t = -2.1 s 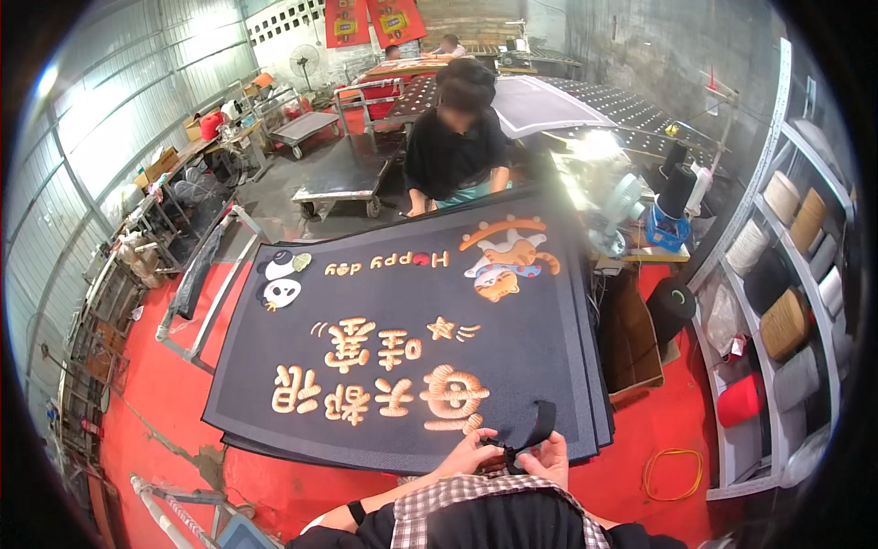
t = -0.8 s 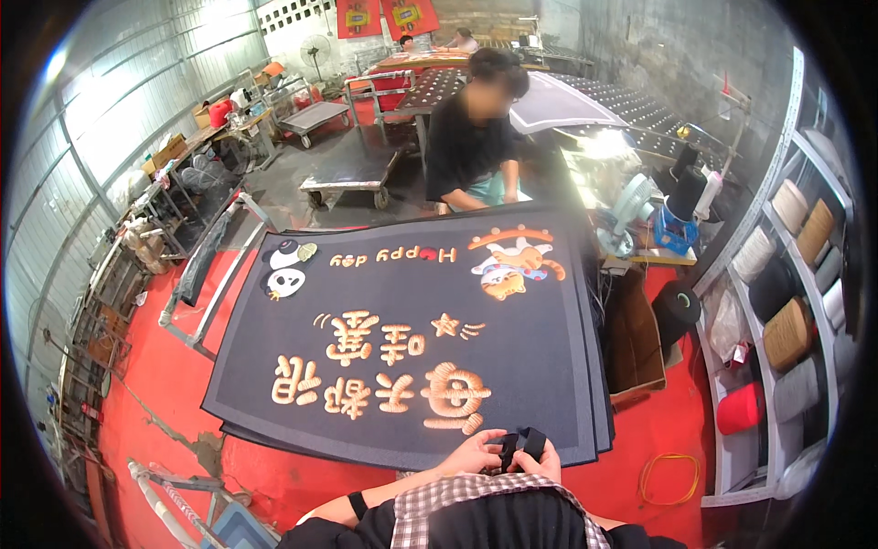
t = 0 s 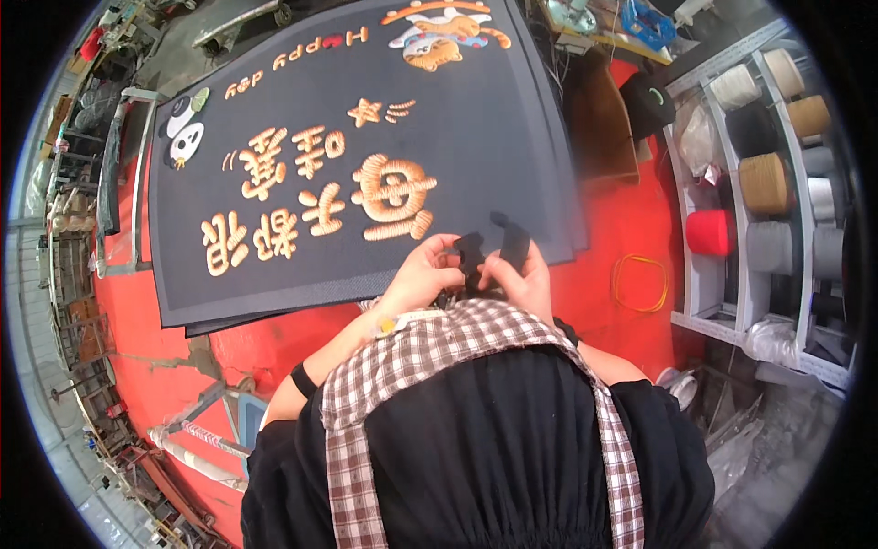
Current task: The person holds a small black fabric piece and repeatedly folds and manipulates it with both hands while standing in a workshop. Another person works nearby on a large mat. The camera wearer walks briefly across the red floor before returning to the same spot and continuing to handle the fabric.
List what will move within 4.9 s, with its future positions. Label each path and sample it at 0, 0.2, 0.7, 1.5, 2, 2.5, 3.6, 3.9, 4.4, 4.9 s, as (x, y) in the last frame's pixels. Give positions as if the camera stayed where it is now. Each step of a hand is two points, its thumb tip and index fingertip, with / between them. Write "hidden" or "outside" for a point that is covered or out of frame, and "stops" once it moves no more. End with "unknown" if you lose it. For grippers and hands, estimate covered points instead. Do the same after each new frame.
black fabric strip: (487, 257) (480, 266) (460, 248) (463, 254) (472, 256) (477, 250) (479, 260) (478, 263) (479, 272) (495, 285)
left hand: (463, 277)/(468, 246) (462, 269)/(464, 238) (454, 263)/(459, 233) (448, 264)/(440, 233) (457, 264)/(463, 273) (460, 260)/(465, 263) (465, 267)/(473, 264) (476, 273)/(477, 266) (476, 276)/(486, 272) (474, 283)/(476, 282)
right hand: (492, 256)/(497, 249) (504, 249)/(514, 229) (469, 274)/(486, 230) (459, 283)/(477, 255) (465, 274)/(480, 248) (479, 274)/(490, 253) (493, 303)/(495, 288) (492, 305)/(490, 289) (494, 304)/(489, 287) (550, 310)/(542, 305)

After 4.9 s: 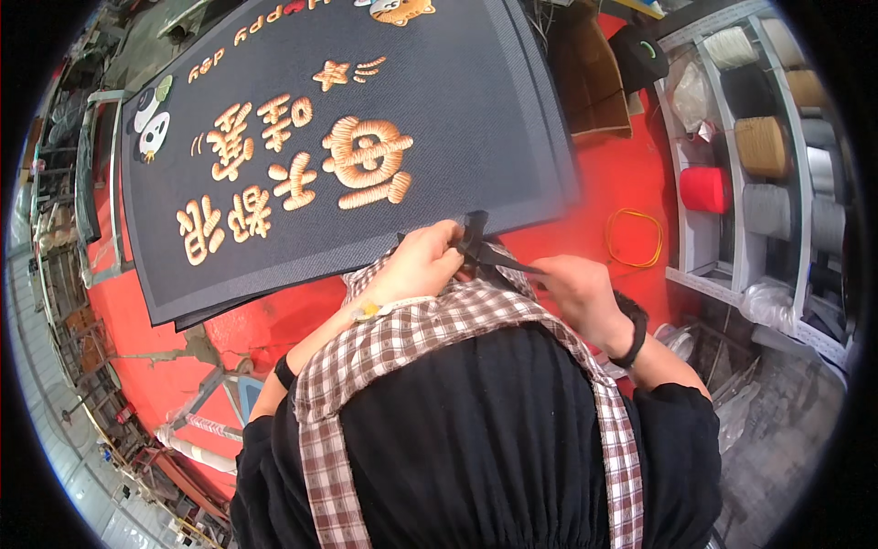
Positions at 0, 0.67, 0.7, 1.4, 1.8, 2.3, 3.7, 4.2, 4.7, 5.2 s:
black fabric strip: (480, 250) (481, 244) (482, 244) (479, 251) (489, 247) (501, 246) (511, 245) (502, 238) (478, 228) (489, 216)
left hand: (457, 249)/(460, 247) (476, 259)/(467, 241) (475, 259)/(467, 240) (475, 260)/(477, 239) (477, 256)/(465, 248) (482, 253)/(467, 256) (488, 228)/(491, 233) (477, 218)/(484, 223) (436, 207)/(453, 213) (454, 203)/(459, 211)
right hand: (542, 276)/(533, 270) (528, 246)/(513, 252) (527, 247)/(512, 253) (535, 250)/(524, 263) (547, 247)/(542, 266) (570, 240)/(553, 253) (554, 275)/(543, 274) (529, 283)/(518, 268) (502, 250)/(483, 248) (521, 214)/(503, 194)

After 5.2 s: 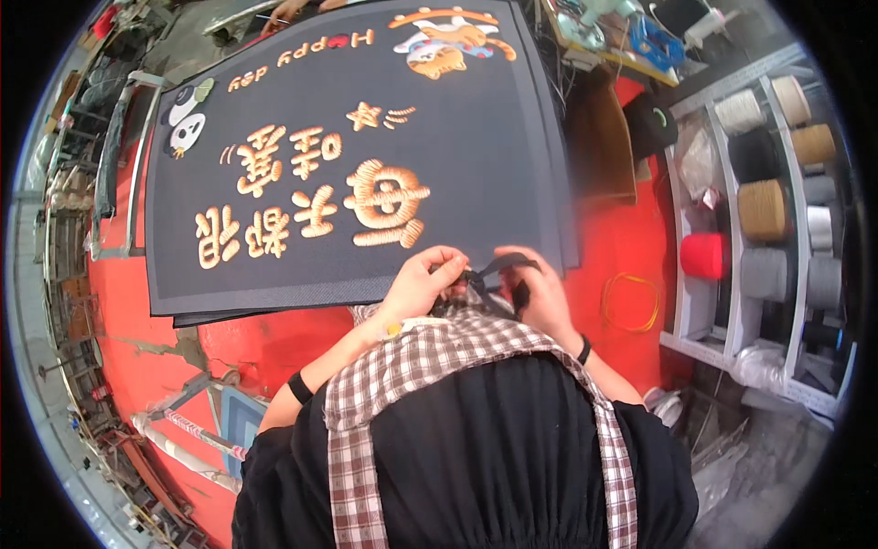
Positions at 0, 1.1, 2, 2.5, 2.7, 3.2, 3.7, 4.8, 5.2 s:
black fabric strip: (491, 270) (500, 285) (498, 278) (492, 273) (496, 268) (492, 270) (500, 276) (447, 299) (458, 284)
left hand: (461, 255)/(465, 262) (487, 281)/(488, 278) (489, 287)/(482, 274) (497, 287)/(494, 274) (497, 283)/(487, 271) (502, 288)/(491, 278) (487, 296)/(487, 271) (380, 229)/(393, 215) (411, 235)/(417, 220)
right hand: (520, 271)/(506, 251) (519, 264)/(524, 280) (501, 243)/(515, 258) (488, 235)/(501, 251) (491, 233)/(505, 248) (478, 235)/(491, 252) (500, 233)/(518, 252) (434, 322)/(435, 291) (456, 277)/(446, 270)

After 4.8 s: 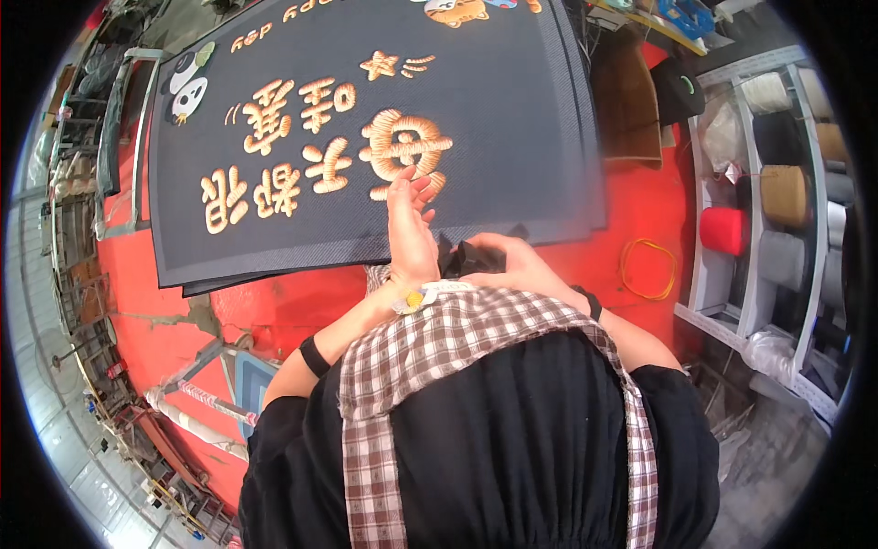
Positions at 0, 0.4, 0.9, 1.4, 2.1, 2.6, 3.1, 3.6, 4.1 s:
black fabric strip: (473, 258) (487, 242) (530, 232) (502, 222) (515, 233) (516, 238) stops
left hand: (401, 181)/(414, 167) (436, 188)/(440, 172) (522, 241)/(520, 234) (512, 262)/(517, 240) (520, 255)/(524, 227) (524, 256)/(528, 232) (519, 244)/(514, 237) (517, 236)/(521, 228) (508, 231)/(505, 230)
right hand: (460, 284)/(460, 248) (485, 234)/(474, 226) (534, 207)/(517, 198) (496, 230)/(496, 211) (543, 234)/(534, 224) (538, 247)/(537, 240) (530, 281)/(547, 266) (543, 251)/(520, 253) (545, 241)/(517, 252)

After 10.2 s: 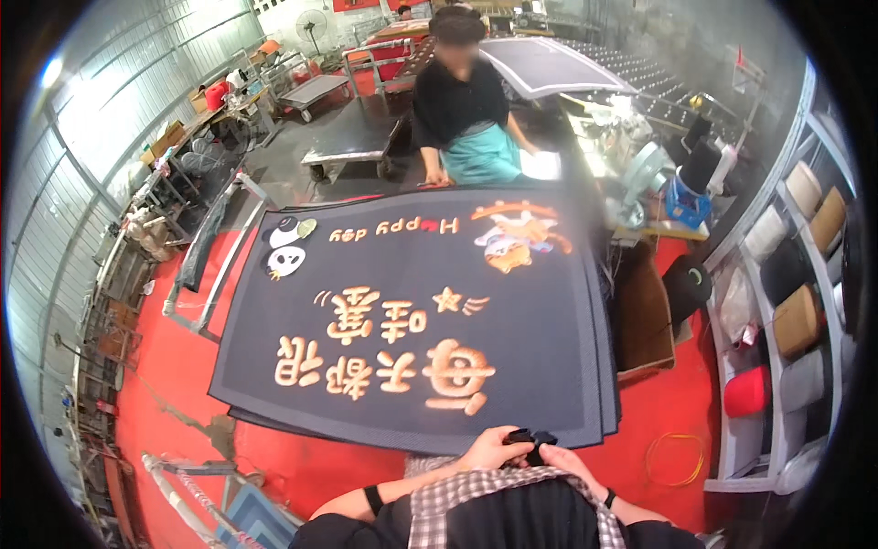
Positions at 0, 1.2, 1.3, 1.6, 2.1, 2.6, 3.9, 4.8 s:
black fabric strip: (532, 441) (432, 499) (429, 501) (433, 520) (508, 522) (574, 519) (562, 515) (345, 533)
left hand: (530, 449)/(529, 448) (412, 509)/(420, 500) (409, 510)/(417, 501) (425, 528)/(436, 515) (501, 541)/(512, 520) (573, 533)/(576, 513) (563, 534)/(566, 518) (346, 548)/(353, 538)
right hand: (543, 450)/(526, 460) (429, 514)/(427, 516) (431, 517)/(425, 520) (449, 539)/(447, 543) (523, 535)/(517, 533) (593, 522)/(587, 526) (574, 521)/(571, 516) (355, 536)/(351, 527)

